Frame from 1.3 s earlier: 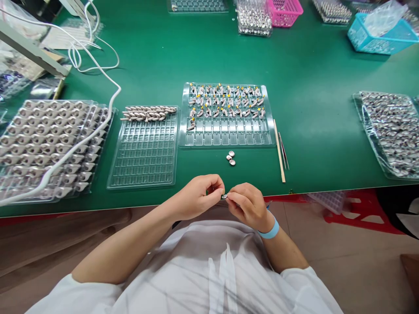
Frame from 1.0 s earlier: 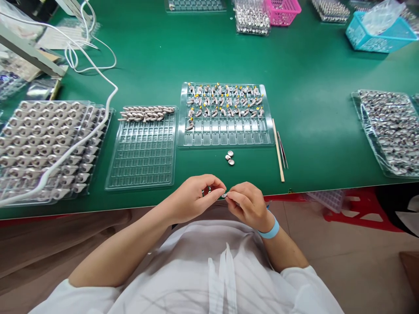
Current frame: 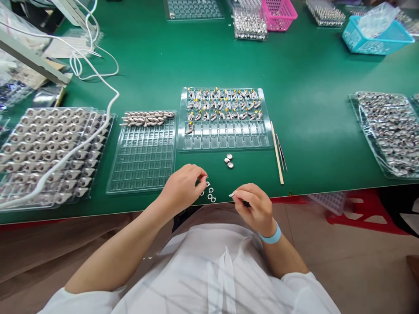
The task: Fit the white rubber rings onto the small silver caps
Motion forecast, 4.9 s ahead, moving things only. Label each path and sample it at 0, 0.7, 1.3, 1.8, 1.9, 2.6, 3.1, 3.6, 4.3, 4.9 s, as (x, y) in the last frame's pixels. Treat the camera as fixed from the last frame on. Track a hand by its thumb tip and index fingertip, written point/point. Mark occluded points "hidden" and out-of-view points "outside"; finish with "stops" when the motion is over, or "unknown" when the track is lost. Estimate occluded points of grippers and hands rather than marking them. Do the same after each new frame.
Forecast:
small metallic shell with yellow tab: (232, 195) (244, 188) (237, 193) (231, 192) (230, 192) (228, 194) (229, 196) (228, 196) (231, 194) (233, 194)
small round silver cap: (230, 165) (233, 176) (235, 188) (230, 190) (230, 191) (226, 193) hidden hidden (232, 192) (235, 193)
left hand: (202, 178)/(204, 181) (231, 165)/(230, 168) (234, 191)/(237, 187) (229, 194)/(234, 190) (228, 195)/(233, 191) (223, 194)/(230, 192) (225, 197)/(232, 195) (225, 196)/(231, 191) (232, 195)/(231, 195) (233, 195)/(233, 194)
right hand: (236, 198)/(234, 197) (249, 189)/(247, 192) (243, 198)/(240, 196) (236, 194)/(237, 199) (235, 193)/(236, 198) (231, 194)/(233, 200) (232, 195)/(234, 200) (229, 194)/(231, 194) (235, 194)/(235, 190) (234, 199)/(233, 193)

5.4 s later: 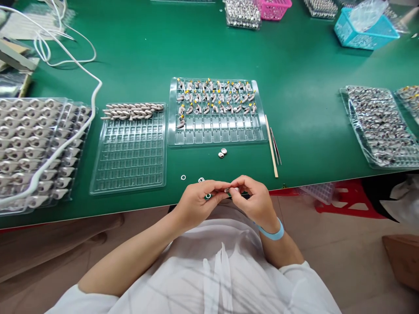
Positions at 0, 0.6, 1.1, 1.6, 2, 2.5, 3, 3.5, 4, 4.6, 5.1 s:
left hand: (226, 194)/(231, 188) (223, 195)/(232, 193) (224, 194)/(230, 188) (232, 190)/(230, 187) (231, 190)/(231, 189) (227, 189)/(229, 190) (228, 190)/(231, 188) (233, 196)/(233, 189) (235, 199)/(235, 193) (231, 194)/(232, 190) (229, 192)/(232, 185)
right hand: (232, 190)/(230, 191) (230, 196)/(229, 201) (230, 192)/(227, 194) (237, 191)/(233, 184) (238, 189)/(235, 185) (236, 191)/(232, 187) (239, 189)/(236, 185) (237, 191)/(236, 191) (237, 191)/(237, 192) (236, 197)/(236, 190) (240, 192)/(234, 188)

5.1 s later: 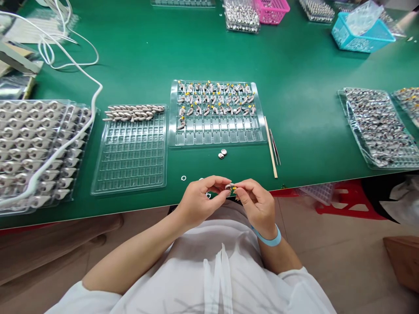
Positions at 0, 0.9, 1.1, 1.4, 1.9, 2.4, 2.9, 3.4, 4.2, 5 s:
small round silver cap: hidden hidden hidden hidden hidden hidden (229, 199) (228, 198) (226, 199) (229, 189)
left hand: (229, 192)/(232, 186) (231, 189)/(233, 182) (229, 190)/(232, 185) (231, 191)/(233, 184) (230, 189)/(233, 183) (227, 191)/(234, 182) (229, 194)/(236, 187) (230, 193)/(234, 187) (224, 192)/(230, 190) (229, 183)/(231, 179)
right hand: (240, 192)/(234, 189) (237, 190)/(234, 191) (236, 191)/(233, 194) (238, 188)/(236, 190) (236, 192)/(234, 196) (236, 190)/(234, 194) (234, 191)/(236, 194) (236, 191)/(232, 193) (231, 193)/(230, 195) (230, 197)/(226, 193)

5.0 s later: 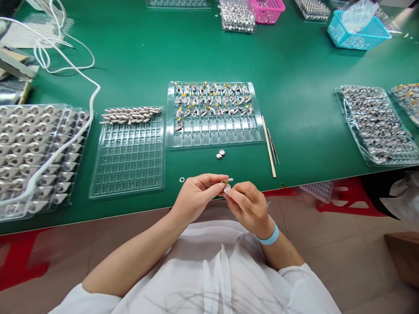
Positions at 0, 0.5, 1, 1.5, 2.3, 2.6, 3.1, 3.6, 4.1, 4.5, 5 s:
left hand: (227, 184)/(230, 180) (228, 186)/(229, 183) (227, 185)/(229, 182) (225, 187)/(227, 183) (226, 187)/(227, 181) (225, 187)/(228, 180) (223, 190)/(228, 183) (222, 190)/(227, 186) (224, 192)/(227, 189) stops
right hand: (229, 197)/(225, 194) (231, 195)/(230, 189) (230, 196)/(228, 191) (230, 190)/(229, 187) (229, 191)/(227, 185) (229, 191)/(227, 184) (231, 190)/(227, 183) (231, 191)/(226, 186) stops

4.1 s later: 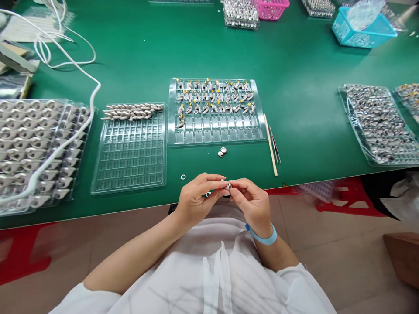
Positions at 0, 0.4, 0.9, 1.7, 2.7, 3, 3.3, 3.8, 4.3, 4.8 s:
right hand: (233, 190)/(229, 184) (233, 193)/(227, 186) (233, 191)/(228, 186) (233, 191)/(230, 186) (233, 196)/(231, 191) (233, 192)/(230, 187) (233, 192)/(230, 189) (235, 188)/(236, 191) (232, 202)/(240, 186) (232, 196)/(232, 187)

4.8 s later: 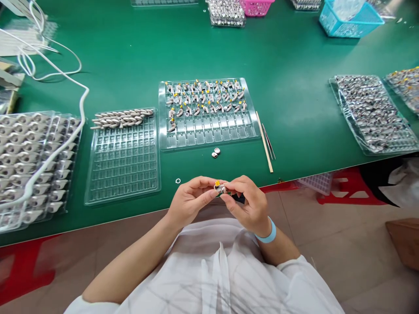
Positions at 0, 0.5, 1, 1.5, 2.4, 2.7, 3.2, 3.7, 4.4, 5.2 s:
small metallic shell with yellow tab: (219, 188) (220, 193) (223, 191) (222, 189) (222, 183) (223, 184) (225, 183) (227, 183) stops
small round silver cap: (223, 189) (221, 194) (226, 188) (225, 186) (225, 181) (227, 180) stops
left hand: (218, 192)/(219, 187) (221, 193)/(221, 195) (219, 193)/(225, 190) (224, 195)/(222, 189) (223, 185)/(222, 180) (224, 186)/(224, 180) (222, 188)/(219, 181) (224, 188)/(221, 181) (227, 189)/(228, 182) (227, 192)/(227, 183)
right hand: (226, 196)/(225, 188) (224, 200)/(219, 196) (232, 190)/(230, 186) (229, 192)/(228, 188) (231, 192)/(230, 187) (229, 191)/(225, 187) (226, 190)/(227, 190) (230, 192)/(230, 189) (233, 187)/(232, 187) (231, 187)/(230, 189)

